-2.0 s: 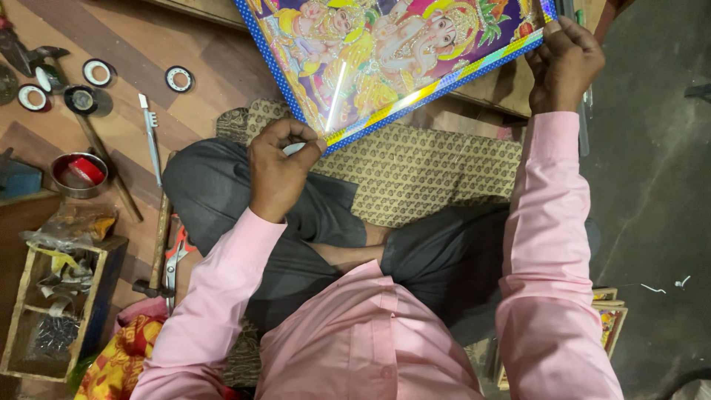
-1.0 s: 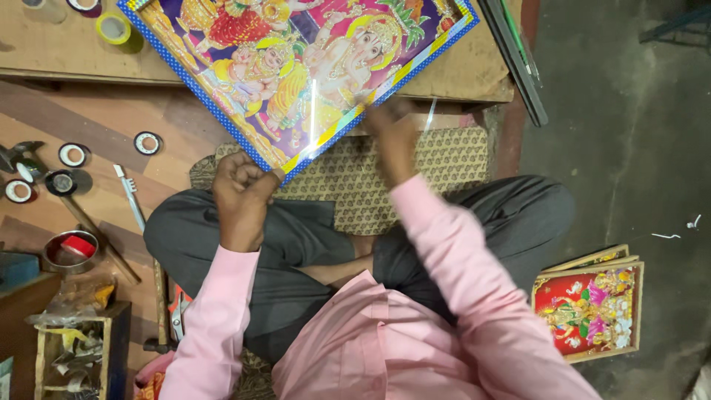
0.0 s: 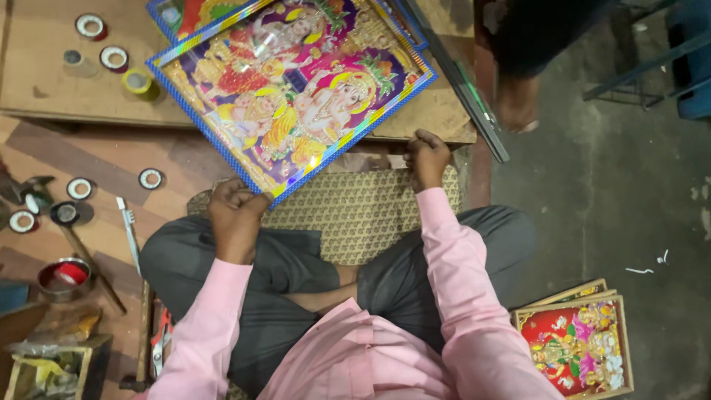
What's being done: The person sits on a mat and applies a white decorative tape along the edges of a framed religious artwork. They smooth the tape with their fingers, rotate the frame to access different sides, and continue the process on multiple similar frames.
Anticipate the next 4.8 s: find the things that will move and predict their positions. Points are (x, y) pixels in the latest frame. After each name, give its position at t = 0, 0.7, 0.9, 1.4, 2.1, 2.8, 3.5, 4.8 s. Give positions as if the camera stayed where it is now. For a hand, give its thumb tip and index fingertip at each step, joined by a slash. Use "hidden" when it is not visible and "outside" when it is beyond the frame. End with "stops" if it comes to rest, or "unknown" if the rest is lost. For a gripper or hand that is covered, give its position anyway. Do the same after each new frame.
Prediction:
blue-framed purple Lakshmi and Ganesha picture: (291, 84) (302, 98) (303, 101) (302, 106) (301, 96) (301, 96) (300, 98) (308, 113)
small roll of shiny decorative tape: hidden hidden hidden (265, 211) (254, 212) (286, 228) (225, 227) (315, 223)
left hand: (269, 195)/(255, 181) (270, 193)/(258, 179) (265, 194)/(255, 181) (262, 194)/(254, 182) (246, 194)/(247, 194) (290, 206)/(293, 210) (212, 196)/(203, 185) (336, 227)/(304, 177)
right hand: (415, 136)/(419, 126) (319, 204)/(314, 180) (295, 208)/(286, 185) (288, 210)/(277, 190) (388, 158)/(398, 141) (370, 164)/(392, 149) (376, 176)/(377, 140) (339, 213)/(330, 203)

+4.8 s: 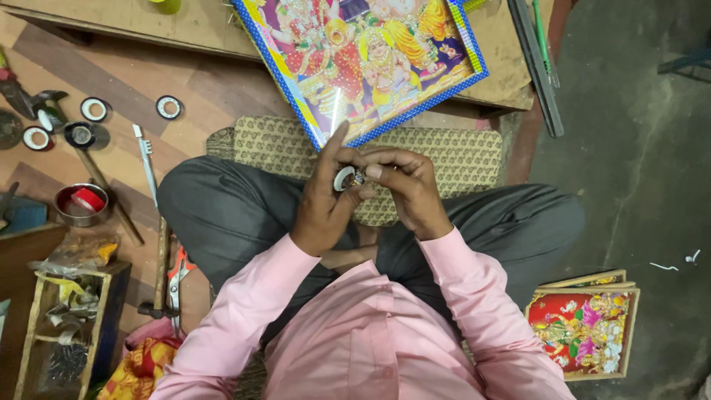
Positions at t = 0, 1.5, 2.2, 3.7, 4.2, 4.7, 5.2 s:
blue-framed purple Lakshmi and Ganesha picture: (355, 50) (355, 50) (342, 27) (343, 33) (356, 57) (366, 69) (361, 64)
small roll of shiny decorative tape: (348, 179) (345, 175) (294, 161) (300, 162) stops
left hand: (369, 187)/(343, 127) (364, 185)/(352, 179) (323, 152)/(304, 158) (324, 155)/(312, 150) (327, 155)/(315, 149) stops
right hand: (374, 172)/(365, 159) (367, 171)/(366, 167) (478, 75)/(478, 74) (476, 77)/(490, 68) (487, 68)/(489, 60) stops

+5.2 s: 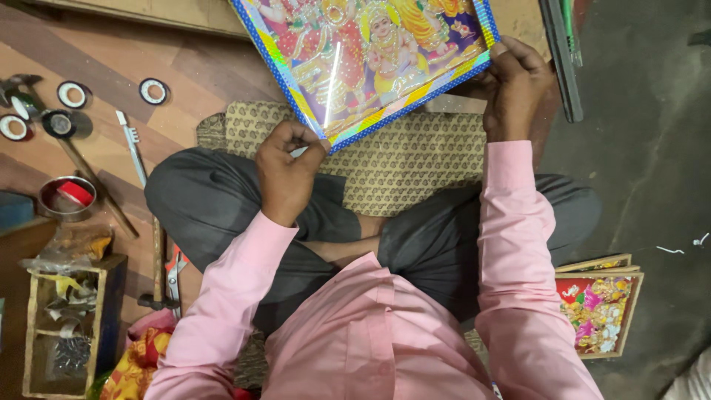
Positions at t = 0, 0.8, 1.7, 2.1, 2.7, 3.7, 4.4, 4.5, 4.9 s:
blue-framed purple Lakshmi and Ganesha picture: (361, 47) (351, 27) (350, 22) (361, 34) (361, 36) (348, 13) outside outside outside
small roll of shiny decorative tape: (298, 152) (299, 151) hidden hidden hidden (331, 152) (271, 126) (246, 109) (202, 53)
left hand: (326, 143)/(316, 140) (325, 138)/(305, 113) (327, 132)/(310, 108) (323, 138)/(308, 111) (322, 138)/(312, 112) (340, 134)/(334, 139) (276, 103)/(279, 110) (237, 78)/(246, 78) (158, 16)/(186, 17)
right hand: (501, 47)/(500, 38) (350, 125)/(350, 129) (469, 121)/(473, 104) (356, 158)/(351, 126) (343, 155)/(334, 127) (491, 94)/(497, 81) outside outside outside

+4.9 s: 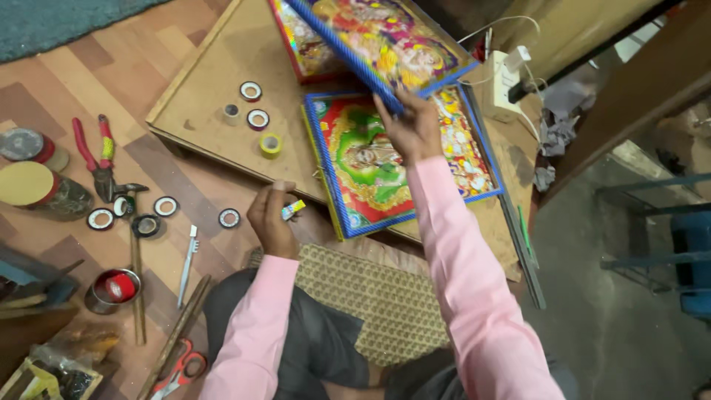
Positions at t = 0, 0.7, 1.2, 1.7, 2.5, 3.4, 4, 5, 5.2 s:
blue-framed purple Lakshmi and Ganesha picture: (380, 39) (335, 21) (334, 73) hidden hidden hidden hidden hidden hidden
blue-framed red and green goddess picture: (398, 158) (398, 158) (398, 158) (398, 158) (398, 158) (377, 164) (382, 163) (401, 189) (399, 190)
small roll of shiny decorative tape: (292, 210) (291, 205) (320, 210) (398, 290) (354, 238) (328, 235) stops
left hand: (276, 183)/(290, 186) (279, 189)/(284, 183) (327, 218)/(299, 178) (414, 307)/(399, 247) (364, 246)/(354, 243) (342, 236)/(325, 246) (343, 236)/(326, 245) (351, 235)/(341, 234) (350, 235)/(341, 234)
right hand: (401, 89)/(401, 81) (290, 70)/(310, 34) (412, 233)/(405, 224) (424, 285)/(417, 272) (454, 220)/(454, 218) (494, 196)/(495, 195) (485, 195)/(500, 187) (505, 194)/(508, 192) (505, 194)/(507, 191)

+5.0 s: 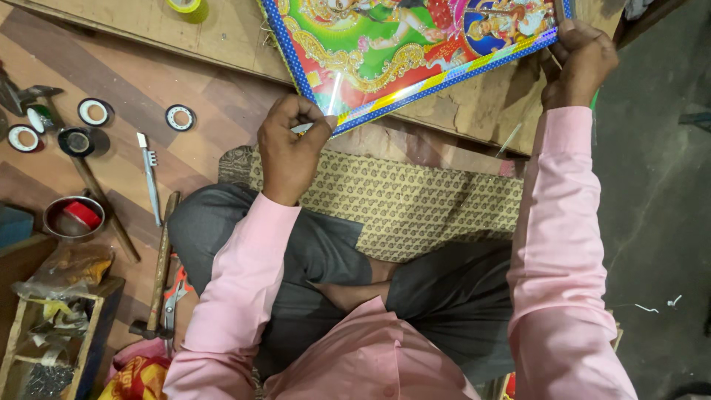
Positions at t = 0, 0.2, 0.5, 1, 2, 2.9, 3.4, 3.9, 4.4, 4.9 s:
blue-framed red and green goddess picture: (405, 39) (403, 40) (394, 43) (392, 32) (390, 52) (394, 83) (398, 88) (393, 85) (393, 85) (401, 39)
small roll of shiny decorative tape: (301, 129) (301, 129) (300, 128) (295, 126) (332, 178) (348, 185) (348, 188) (333, 196) (302, 175) (229, 87)
left hand: (330, 122)/(316, 121) (329, 121)/(316, 121) (327, 122)/(312, 117) (326, 119)/(299, 95) (356, 165)/(327, 148) (351, 172)/(340, 158) (348, 173)/(341, 161) (342, 166)/(336, 164) (304, 131)/(295, 128) (243, 39)/(238, 40)
right hand: (571, 27)/(576, 22) (570, 26)/(575, 22) (569, 29)/(575, 24) (385, 88)/(445, 71) (495, 129)/(511, 128) (373, 184)/(365, 167) (376, 187)/(369, 169) (480, 156)/(495, 142) (475, 144)/(509, 133) (368, 178)/(409, 143)

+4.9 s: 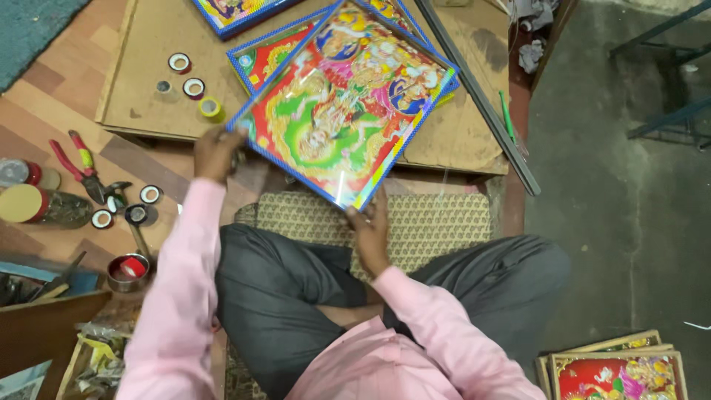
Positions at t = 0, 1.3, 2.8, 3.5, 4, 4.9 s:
blue-framed red and green goddess picture: (342, 102) (346, 145) (332, 126) (332, 130) (344, 146) (351, 152)
small roll of shiny decorative tape: (238, 158) (354, 241) (301, 228) stops
left hand: (245, 125)/(243, 128) (370, 248)/(345, 200) (322, 221)/(312, 218) (320, 222)/(312, 219) (321, 222)/(313, 218) (325, 220)/(318, 218)
right hand: (349, 210)/(378, 180) (376, 235)/(369, 227) (445, 148)/(447, 148) (443, 150)/(448, 149) (448, 145)/(448, 141) (450, 143)/(449, 142)

